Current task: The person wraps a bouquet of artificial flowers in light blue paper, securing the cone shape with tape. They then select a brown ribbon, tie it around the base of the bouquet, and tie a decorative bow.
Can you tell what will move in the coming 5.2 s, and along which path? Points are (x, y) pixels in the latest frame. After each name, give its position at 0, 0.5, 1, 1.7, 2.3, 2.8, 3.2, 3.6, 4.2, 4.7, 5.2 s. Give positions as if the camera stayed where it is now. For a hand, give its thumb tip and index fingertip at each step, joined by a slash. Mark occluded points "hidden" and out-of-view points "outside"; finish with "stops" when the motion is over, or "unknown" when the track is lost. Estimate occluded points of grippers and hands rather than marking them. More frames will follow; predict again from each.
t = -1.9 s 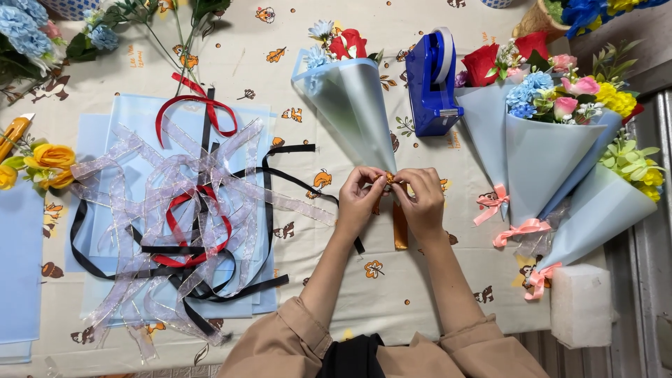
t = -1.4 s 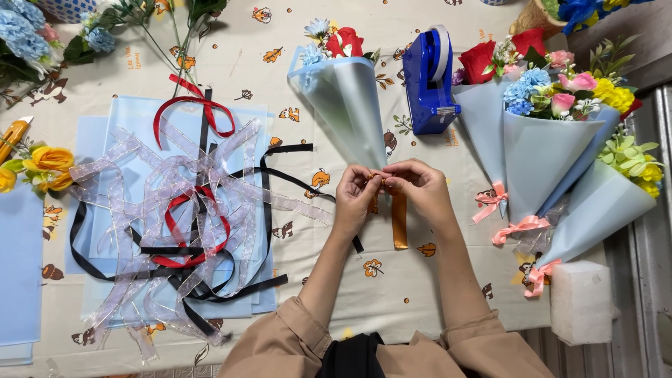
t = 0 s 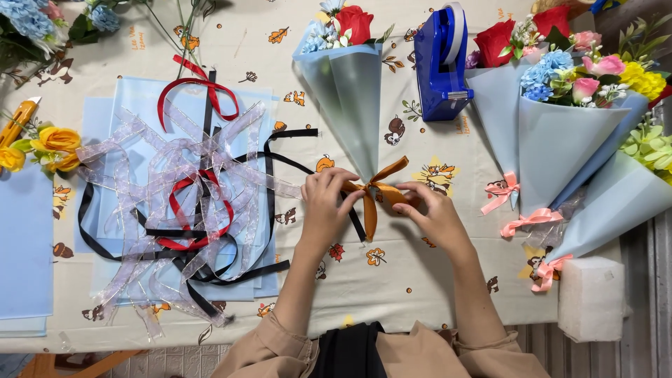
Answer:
brown satin ribbon: (372, 191) (383, 186) (380, 189) (389, 183) (393, 178) (402, 186) (395, 188) (392, 191) (390, 187) (392, 182) (386, 187)
left hand: (366, 192)/(357, 180) (372, 184)/(369, 174) (363, 192)/(361, 178) (400, 175)/(394, 165) (399, 174)/(385, 154) (396, 191)/(407, 169) (386, 187)/(381, 168) (372, 220)/(365, 191) (353, 189)/(357, 173) (372, 187)/(355, 185) (372, 192)/(363, 178)
right hand: (395, 205)/(397, 187) (447, 203)/(455, 192) (388, 226)/(394, 228) (391, 171)/(395, 157) (410, 165)/(409, 158) (411, 165)/(420, 171) (407, 171)/(418, 164) (413, 166)/(426, 166) (385, 185)/(387, 187) (389, 180)/(388, 180) (383, 192)/(385, 182)

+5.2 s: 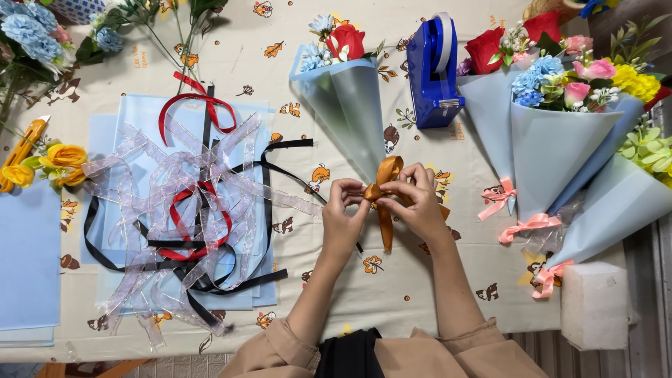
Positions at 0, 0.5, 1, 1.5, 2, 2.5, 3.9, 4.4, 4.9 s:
brown satin ribbon: (380, 193) (383, 199) (373, 198) (369, 201) (370, 204) (370, 203) (370, 209) (372, 204) (377, 202)
left hand: (367, 198)/(357, 185) (368, 197)/(375, 204) (369, 194)/(372, 197) (366, 198)/(364, 192) (363, 195)/(366, 201) (365, 192)/(365, 198) (353, 196)/(349, 192) (365, 208)/(370, 201) (383, 204)/(372, 200)
right hand: (378, 198)/(379, 188) (391, 182)/(384, 175) (371, 206)/(374, 193) (378, 197)/(388, 187) (375, 207)/(382, 199) (366, 205)/(372, 201) (394, 182)/(394, 178) (380, 190)/(388, 191) (383, 209)/(385, 198)

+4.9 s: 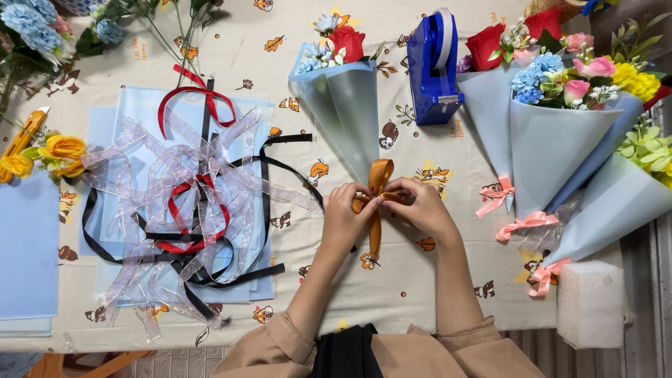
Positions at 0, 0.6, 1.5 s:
right hand: (382, 204)/(384, 194) (378, 205)/(386, 190) (383, 193)/(390, 177)

